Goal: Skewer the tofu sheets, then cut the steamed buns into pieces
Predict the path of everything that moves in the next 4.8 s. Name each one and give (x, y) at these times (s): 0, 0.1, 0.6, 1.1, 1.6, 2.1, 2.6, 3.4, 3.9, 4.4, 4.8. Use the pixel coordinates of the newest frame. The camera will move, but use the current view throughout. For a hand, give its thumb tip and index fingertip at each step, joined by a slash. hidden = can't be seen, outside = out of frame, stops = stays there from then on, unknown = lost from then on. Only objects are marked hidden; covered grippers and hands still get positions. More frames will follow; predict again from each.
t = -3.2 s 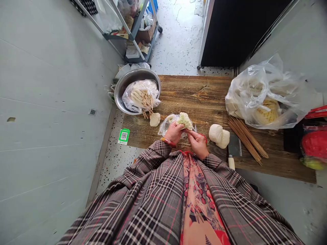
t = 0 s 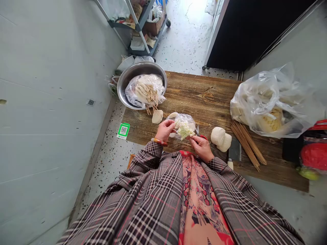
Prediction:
skewer of pale green leafy food: (184, 129) (185, 130) (187, 132) (187, 133) (186, 132) (188, 129) (189, 130) (184, 132) (164, 104) (148, 71) (144, 74)
left hand: (179, 124)/(176, 125) (181, 125)/(177, 125) (180, 128)/(179, 127) (180, 129)/(178, 130) (182, 130)/(180, 131) (185, 126)/(183, 127) (186, 125)/(182, 128) unknown
right hand: (190, 140)/(186, 142) (191, 140)/(188, 144) (192, 142)/(188, 145) (191, 142)/(188, 145) (190, 140)/(186, 142) (191, 140)/(186, 141) (193, 142)/(188, 139) (189, 140)/(185, 140) (182, 116)/(179, 116) (160, 77)/(160, 80) (153, 75)/(155, 80)

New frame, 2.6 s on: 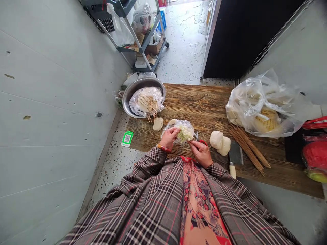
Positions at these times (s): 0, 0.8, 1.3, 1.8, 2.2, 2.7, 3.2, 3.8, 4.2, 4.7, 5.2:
skewer of pale green leafy food: (185, 134) (181, 136) (162, 111) (148, 85) (145, 88) (147, 85) (147, 85) (146, 86) (140, 79) (142, 82) (157, 85)
right hand: (190, 145)/(186, 142) (186, 144)/(183, 144) (178, 121)/(175, 121) (159, 89)/(159, 91) (153, 88)/(155, 92) (160, 86)/(159, 84) (155, 87)/(150, 87) (155, 86)/(156, 88) (150, 84)/(148, 87) (155, 101)/(150, 98) (166, 107)/(162, 106)

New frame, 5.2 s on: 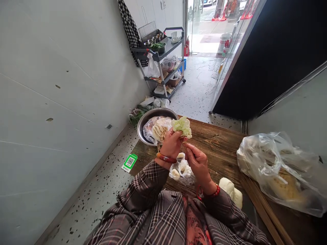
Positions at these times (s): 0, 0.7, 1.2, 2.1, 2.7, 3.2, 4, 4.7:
skewer of pale green leafy food: (182, 127) (206, 133) (205, 136) (203, 140) (201, 140) (202, 144) (190, 138) (185, 141)
left hand: (185, 131)/(183, 127) (214, 143)/(210, 133) (215, 135)/(206, 130) (210, 136)/(206, 134) (208, 135)/(202, 132) (206, 137)/(198, 139) (195, 144)/(188, 135) (188, 151)/(185, 141)
right hand: (187, 149)/(182, 146) (205, 154)/(198, 148) (208, 158)/(200, 160) (206, 162)/(198, 153) (205, 162)/(197, 154) (203, 162)/(194, 159) (194, 157)/(188, 151) (188, 150)/(191, 145)

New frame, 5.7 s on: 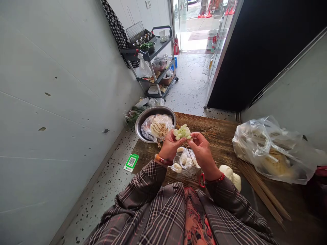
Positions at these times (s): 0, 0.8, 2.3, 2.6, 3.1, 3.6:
skewer of pale green leafy food: (182, 133) (182, 135) (184, 140) (182, 140) (165, 126) (160, 111)
left hand: (187, 138)/(181, 133) (190, 140)/(180, 133) (184, 141)/(185, 137) (180, 139)/(180, 138) (160, 123)/(160, 124) (142, 125)/(144, 126)
right hand: (187, 140)/(190, 138) (189, 141)/(191, 139) (189, 136)/(187, 132) (185, 137)/(184, 132) (177, 135)/(174, 133) (170, 114)/(168, 115)

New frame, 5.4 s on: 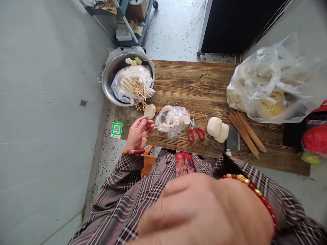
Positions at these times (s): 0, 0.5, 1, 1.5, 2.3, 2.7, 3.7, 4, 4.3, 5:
white steamed bun: (150, 112) (150, 112) (150, 112) (157, 116) (170, 125) (168, 125) (172, 141) (178, 143) (173, 145) (171, 149)
red-handled scissors: (195, 131) (193, 131) (194, 130) (198, 135) (198, 132) (198, 128) (209, 136) (196, 141) (201, 145) (185, 115)
left hand: (147, 119)/(148, 118) (153, 124)/(152, 122) (147, 113)/(145, 113) unknown
right hand: (185, 193)/(174, 167) (194, 138)/(193, 130) (191, 136)/(197, 127) (198, 137)/(200, 132) (196, 131)/(199, 124) (196, 131)/(197, 125) (203, 145)/(204, 139) (193, 153)/(194, 146) (196, 157)/(197, 148) (186, 124)/(184, 117)

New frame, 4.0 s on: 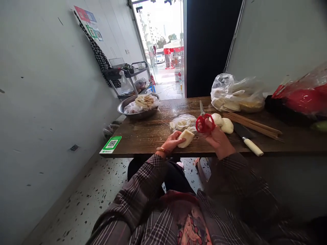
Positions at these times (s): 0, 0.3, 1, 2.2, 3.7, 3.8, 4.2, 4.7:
white steamed bun: (186, 139) (181, 138) (179, 144) (174, 127) (177, 115) (178, 118) (178, 120) (186, 130)
red-handled scissors: (204, 120) (209, 114) (188, 117) (191, 114) (193, 112) (194, 112) (198, 109) (197, 127)
left hand: (186, 140)/(183, 137) (181, 140)/(179, 137) (179, 146)/(179, 140) (177, 126)/(175, 127) (180, 113)/(177, 116) (181, 116)/(178, 117) (181, 120)/(178, 118) (187, 131)/(185, 128)
right hand: (205, 120)/(203, 119) (208, 113)/(206, 110) (190, 121)/(187, 112) (188, 116)/(187, 110) (190, 112)/(192, 105) (190, 112)/(192, 105) (193, 108)/(196, 103) (195, 127)/(194, 120)

